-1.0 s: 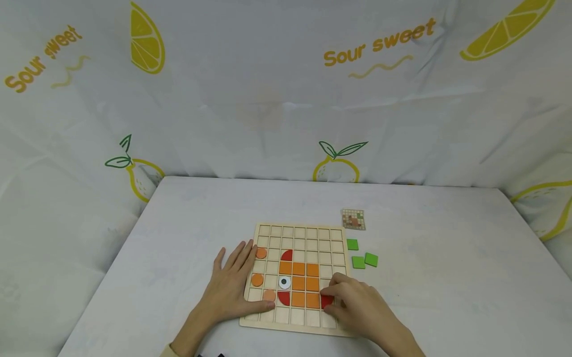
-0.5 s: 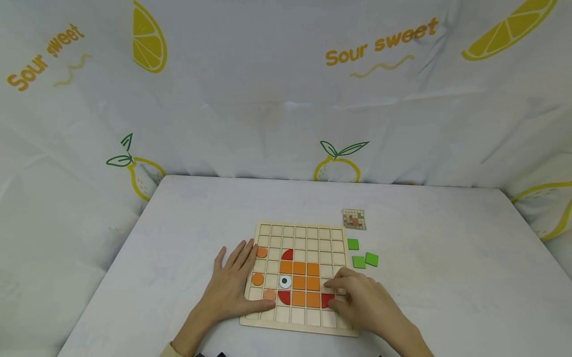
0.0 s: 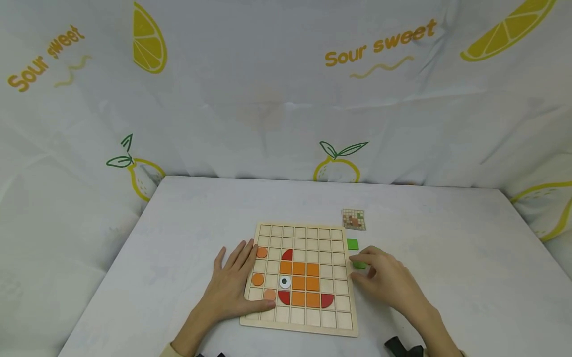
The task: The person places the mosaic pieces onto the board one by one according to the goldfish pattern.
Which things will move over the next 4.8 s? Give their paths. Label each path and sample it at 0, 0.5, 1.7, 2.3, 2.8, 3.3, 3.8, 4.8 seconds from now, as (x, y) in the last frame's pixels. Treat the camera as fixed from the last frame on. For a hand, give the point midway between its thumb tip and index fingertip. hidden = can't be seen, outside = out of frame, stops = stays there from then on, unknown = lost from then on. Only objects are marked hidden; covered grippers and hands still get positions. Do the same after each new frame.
green square tile: (359, 264) (359, 263) (343, 256) (327, 254) stops
right hand: (357, 271) (362, 268) (347, 258) (331, 256) (332, 259) (333, 260) (358, 252) (373, 262)

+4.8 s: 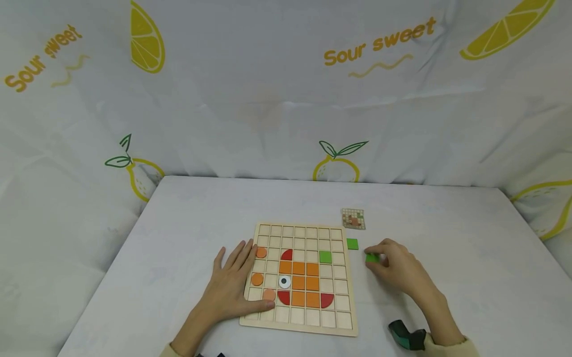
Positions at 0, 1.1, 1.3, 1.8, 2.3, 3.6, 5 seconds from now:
green square tile: (372, 258) (343, 254) (340, 254) (338, 257) (338, 257) (338, 258) hidden
green square tile: (352, 244) hidden hidden hidden hidden (354, 243) (324, 242)
right hand: (373, 261) (344, 258) (341, 258) (339, 260) (342, 257) (357, 248) (328, 244)

